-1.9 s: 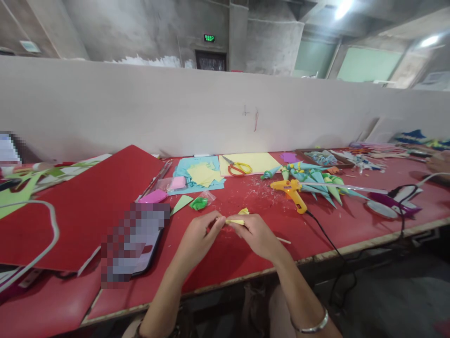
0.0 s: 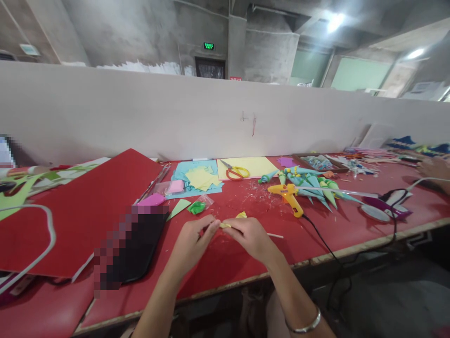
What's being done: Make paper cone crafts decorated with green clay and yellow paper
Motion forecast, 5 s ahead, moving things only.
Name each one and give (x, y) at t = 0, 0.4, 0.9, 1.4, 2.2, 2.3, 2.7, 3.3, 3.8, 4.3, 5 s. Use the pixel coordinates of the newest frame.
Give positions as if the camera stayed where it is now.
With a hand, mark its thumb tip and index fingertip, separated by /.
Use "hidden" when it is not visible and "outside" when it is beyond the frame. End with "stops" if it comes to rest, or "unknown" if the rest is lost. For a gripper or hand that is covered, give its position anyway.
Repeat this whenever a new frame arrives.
curled yellow paper piece: (226, 225) (221, 224) (213, 228) (215, 222) (204, 216) (203, 215) (213, 221) (221, 225) stops
thin wooden stick: (255, 231) (258, 228) (252, 230) (250, 229) (229, 200) (224, 191) stops
left hand: (218, 222)/(210, 241) (217, 217)/(210, 237) (211, 218)/(204, 241) (208, 218)/(203, 236) (193, 218)/(194, 226) (193, 217)/(195, 224) (207, 228)/(209, 227) (209, 223)/(217, 215) (218, 230)/(222, 219) (219, 233)/(222, 219) (218, 229)/(222, 218)
right hand: (223, 227)/(222, 236) (222, 226)/(225, 230) (218, 228)/(217, 228) (223, 227)/(220, 228) (233, 204)/(223, 204) (234, 199)/(221, 194) (218, 224)/(214, 215) (232, 222)/(225, 223) (230, 223)/(223, 224) (226, 224)/(224, 225) (228, 222)/(229, 226)

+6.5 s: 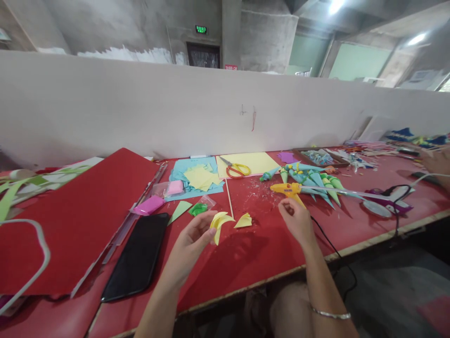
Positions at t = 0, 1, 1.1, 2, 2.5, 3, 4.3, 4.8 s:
curled yellow paper piece: (219, 223) (203, 217) (203, 218) (206, 222) (207, 223) (208, 224) (209, 225) (216, 228)
yellow hot glue gun: (290, 192) (250, 213) (247, 215) (247, 217) (249, 215) (250, 213) (278, 196) (285, 197)
left hand: (217, 227)/(217, 216) (201, 223)/(203, 212) (202, 224)/(203, 213) (206, 228)/(207, 215) (208, 226)/(208, 216) (208, 227)/(209, 217) (209, 228)/(209, 218) (216, 230)/(216, 221)
right hand: (280, 205)/(279, 208) (243, 232)/(252, 220) (241, 232)/(250, 221) (251, 229)/(252, 224) (254, 226)/(254, 223) (254, 224)/(255, 221) (277, 208)/(280, 203) (287, 209)/(293, 201)

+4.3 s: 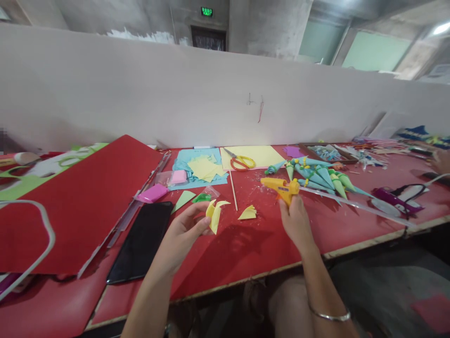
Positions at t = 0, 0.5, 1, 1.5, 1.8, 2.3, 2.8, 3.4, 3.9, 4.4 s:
curled yellow paper piece: (214, 214) (221, 217) (221, 218) (235, 228) (238, 220) (238, 224) (245, 222) stops
yellow hot glue gun: (284, 189) (291, 190) stops
left hand: (213, 217)/(213, 207) (221, 220)/(220, 210) (220, 221)/(220, 210) (237, 232)/(236, 221) (225, 225)/(225, 204) (231, 233)/(232, 209) (236, 233)/(236, 219) (240, 230)/(236, 217) (237, 229)/(234, 223) (238, 230)/(236, 223)
right hand: (282, 202)/(284, 196) (292, 203)/(298, 195) (287, 212)/(286, 207) (249, 220)/(242, 219) (255, 208)/(250, 213) (249, 211)/(247, 216) (251, 211)/(249, 213) stops

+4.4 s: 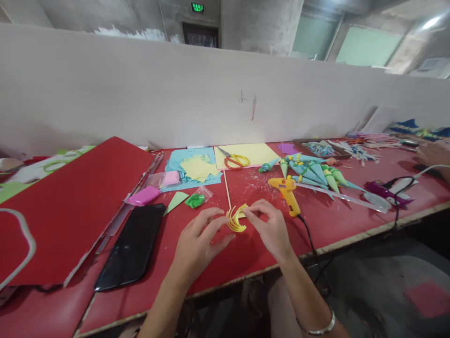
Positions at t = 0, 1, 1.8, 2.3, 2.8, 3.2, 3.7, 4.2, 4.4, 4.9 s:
curled yellow paper piece: (234, 222) (235, 222) (236, 221) (234, 222) (236, 222) (235, 224) (220, 221) (209, 231) (210, 236) (216, 237)
left hand: (230, 231)/(228, 224) (229, 232)/(228, 229) (228, 231)/(229, 229) (230, 231)/(229, 213) (227, 230)/(227, 216) (221, 229)/(225, 233) (214, 231)/(215, 233) (200, 244)/(206, 243) (200, 246)/(205, 248) (208, 249)/(210, 252)
right hand: (245, 211)/(243, 215) (244, 211)/(242, 215) (244, 211)/(241, 215) (244, 212)/(241, 216) (244, 211)/(243, 216) (247, 212)/(243, 213) (248, 210)/(242, 210) (246, 210)/(241, 206) (246, 210)/(237, 201) (249, 211)/(244, 214)

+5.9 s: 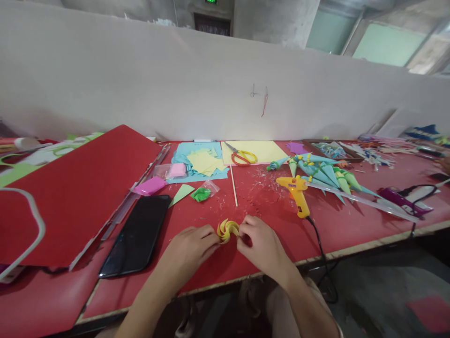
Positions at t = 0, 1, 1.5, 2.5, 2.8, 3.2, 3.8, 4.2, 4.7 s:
curled yellow paper piece: (225, 230) (226, 227) (225, 227) (227, 227) (227, 228) (228, 228) (227, 219) (229, 217) (223, 223)
folded yellow paper triangle: (235, 228) (233, 229) (231, 237) (232, 239) (232, 240) (231, 240) (234, 223) (236, 222) (236, 226)
left hand: (216, 243)/(215, 247) (216, 237)/(219, 242) (219, 237)/(217, 238) (218, 238)/(218, 242) (219, 236)/(217, 242) (218, 235)/(218, 238) (224, 231)/(222, 231) (225, 228)/(221, 230) (220, 226)/(216, 235)
right hand: (244, 237)/(244, 242) (236, 237)/(238, 241) (237, 232)/(235, 238) (237, 235)/(238, 244) (237, 236)/(237, 245) (236, 236)/(236, 245) (237, 228)/(235, 228) (239, 226)/(236, 229) (237, 237)/(233, 230)

